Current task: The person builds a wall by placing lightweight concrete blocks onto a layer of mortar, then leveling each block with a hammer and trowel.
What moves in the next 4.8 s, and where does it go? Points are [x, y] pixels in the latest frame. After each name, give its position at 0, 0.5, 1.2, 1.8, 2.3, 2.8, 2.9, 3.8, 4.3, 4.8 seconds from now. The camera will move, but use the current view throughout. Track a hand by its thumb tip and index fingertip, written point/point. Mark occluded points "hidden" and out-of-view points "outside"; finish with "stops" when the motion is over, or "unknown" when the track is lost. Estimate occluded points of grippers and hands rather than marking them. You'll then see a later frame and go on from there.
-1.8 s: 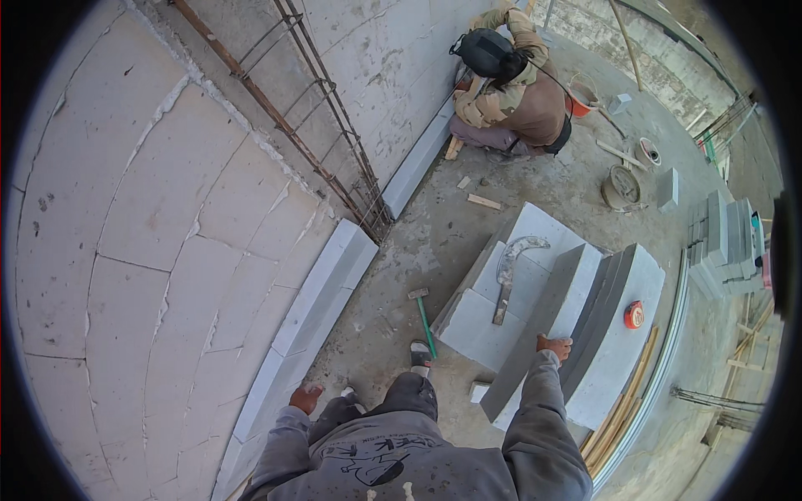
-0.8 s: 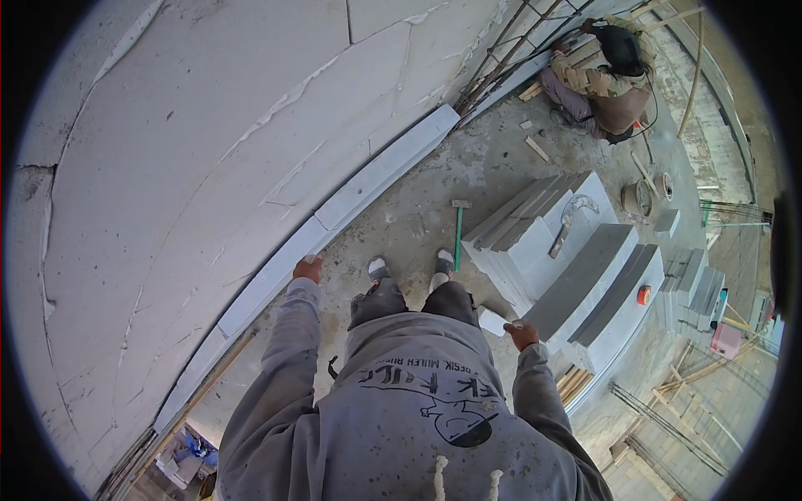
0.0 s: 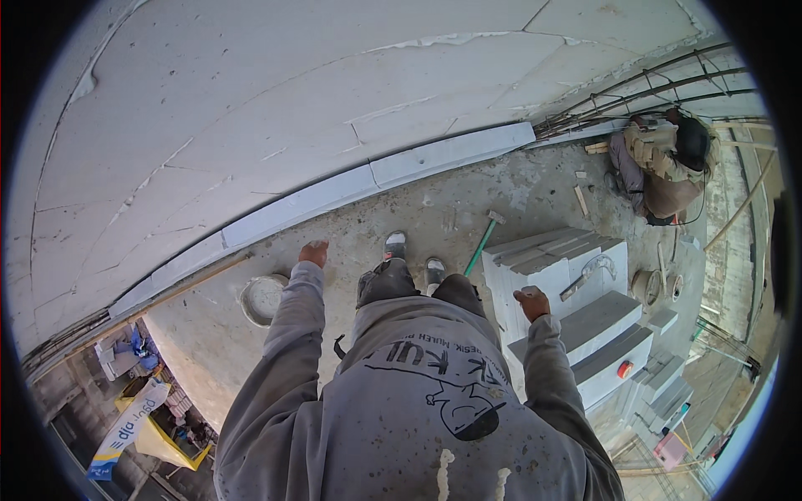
left hand: [328, 243]/[322, 244] [381, 304]/[378, 304] [351, 347]/[345, 343] [325, 369]/[317, 359] [312, 299]/[312, 290] [344, 342]/[340, 340] [356, 342]/[350, 338] [341, 399]/[341, 394] [337, 413]/[337, 408] [292, 401]/[293, 397]
right hand: [516, 293]/[523, 293] [515, 293]/[515, 298] [472, 306]/[479, 295] [452, 348]/[458, 342] [464, 374]/[472, 373] [493, 319]/[496, 319] [499, 314]/[500, 317] [416, 317]/[419, 315] [379, 313]/[383, 311] [341, 293]/[347, 289]

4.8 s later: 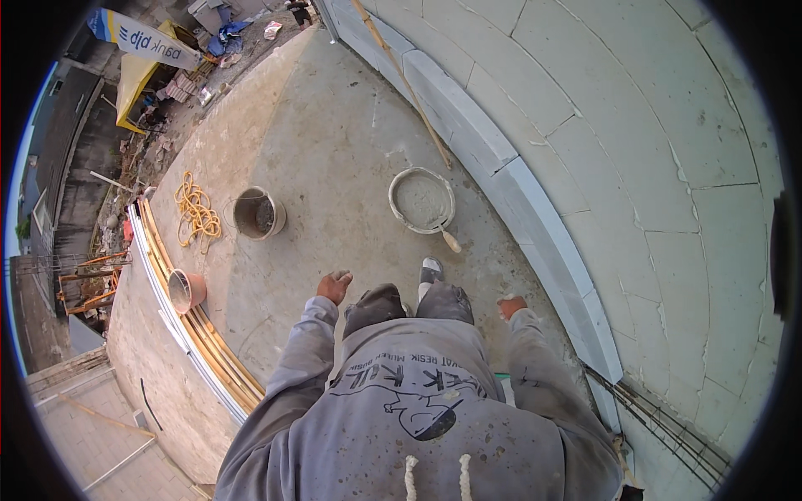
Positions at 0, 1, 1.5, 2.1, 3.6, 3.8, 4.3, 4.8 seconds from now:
white-rimmed mortar bucket: [421, 200] [421, 200] [426, 201] hidden [295, 75] stops
wooden-handled trowel: [445, 233] [445, 233] hidden hidden [284, 69] [283, 67] [300, 88] [296, 66]
left hand: [349, 278]/[345, 274] [368, 177]/[366, 179] [323, 222]/[320, 227] [287, 190]/[287, 193] [263, 106]/[265, 113] [260, 103]/[261, 109] stops
right hand: [498, 301]/[502, 305] [415, 267]/[421, 263] [394, 189]/[395, 185] unknown

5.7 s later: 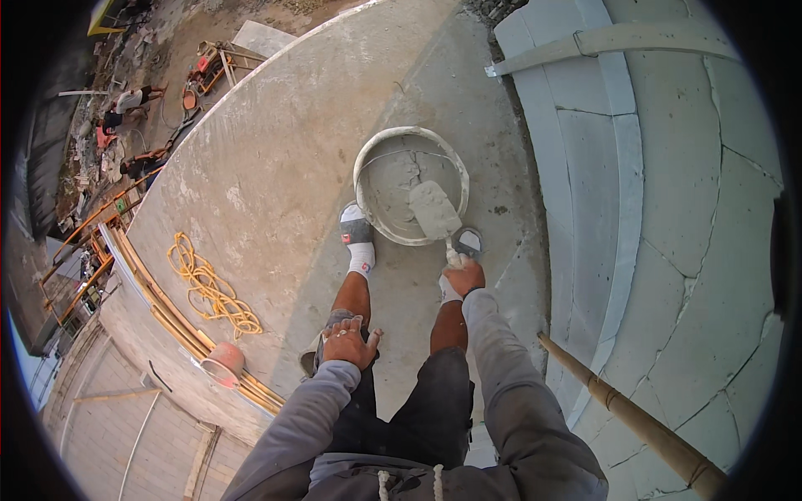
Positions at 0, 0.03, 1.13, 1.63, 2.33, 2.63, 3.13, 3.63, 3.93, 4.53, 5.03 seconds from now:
wooden-handled trowel: [444, 232] [443, 231] [641, 67] [654, 151] [640, 253] [625, 283] [630, 285] [662, 134] [650, 65] [638, 208] [611, 287]
left hand: [377, 333]/[356, 317] [378, 333]/[357, 317] [381, 328]/[358, 311] [382, 325]/[359, 309] [386, 326]/[364, 311] [387, 327]/[365, 311] [390, 328]/[367, 311] [391, 329]/[366, 312] [396, 331]/[370, 315] [394, 327]/[370, 309] [393, 327]/[369, 306]
right hand: [449, 270]/[460, 259] [448, 270]/[458, 262] [620, 91]/[633, 87] [618, 196]/[634, 189] [609, 282]/[621, 278] [598, 307]/[608, 304] [599, 312]/[610, 309] [648, 177]/[657, 171] [642, 82]/[650, 77] [624, 240]/[634, 234] [593, 317]/[602, 316]

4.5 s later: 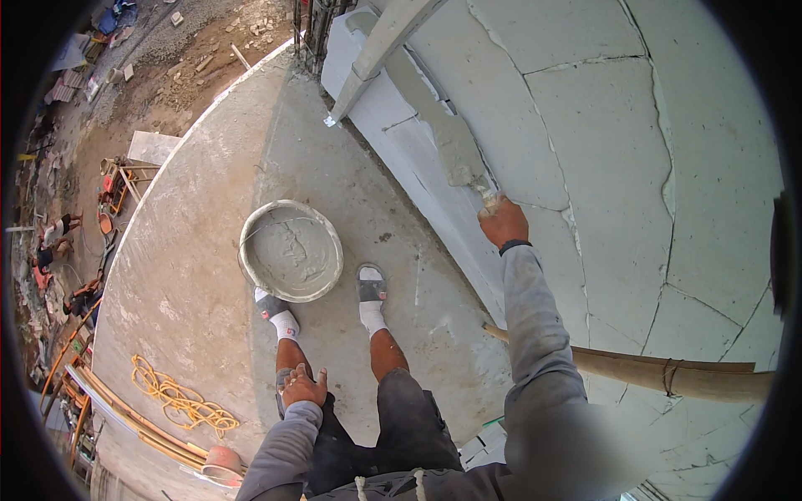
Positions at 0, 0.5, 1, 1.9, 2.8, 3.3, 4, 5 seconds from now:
wooden-handled trowel: [476, 179] [499, 258] [504, 300] [478, 260] [318, 272] [341, 279] [521, 255] [502, 290]
right hand: [484, 212]/[496, 201] [498, 290]/[508, 286] [494, 326]/[501, 326] [459, 273]/[459, 279] [331, 303]/[340, 289] [366, 321]/[370, 306] [506, 290]/[517, 280] [491, 300]/[482, 309]

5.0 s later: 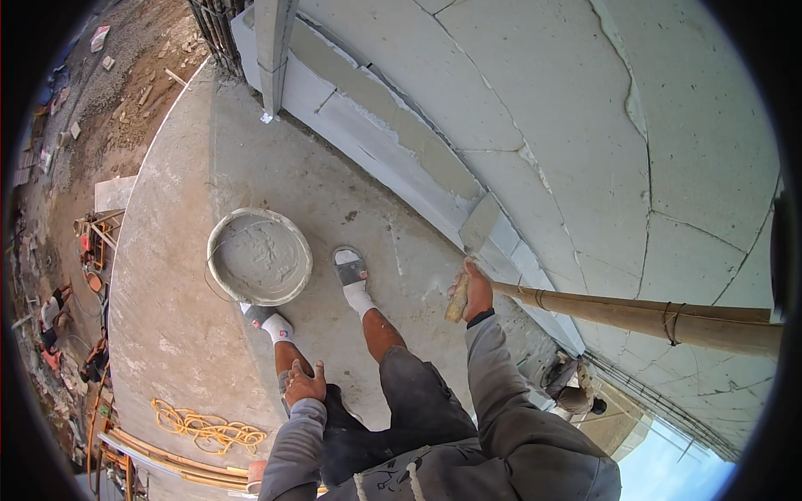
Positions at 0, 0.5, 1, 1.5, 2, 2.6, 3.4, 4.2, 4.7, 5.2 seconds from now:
wooden-handled trowel: [471, 248] [323, 153] [369, 210] [404, 233] [277, 273] [288, 285] hidden hidden hidden hidden
left hand: [319, 365]/[294, 363] [319, 366]/[293, 362] [318, 364]/[292, 362] [316, 361]/[291, 360] [307, 367]/[280, 363] [199, 373]/[187, 360] [476, 377]/[482, 352] [550, 357]/[548, 345] [528, 414]/[526, 406] [527, 411]/[525, 403]
right hand: [467, 258]/[461, 268] [327, 182]/[332, 191] [381, 238]/[391, 246] [410, 265]/[417, 261] [280, 284]/[293, 283] [398, 371]/[410, 363] [455, 429]/[444, 426] [469, 440]/[463, 437] [469, 459]/[464, 459] [506, 456]/[501, 455]

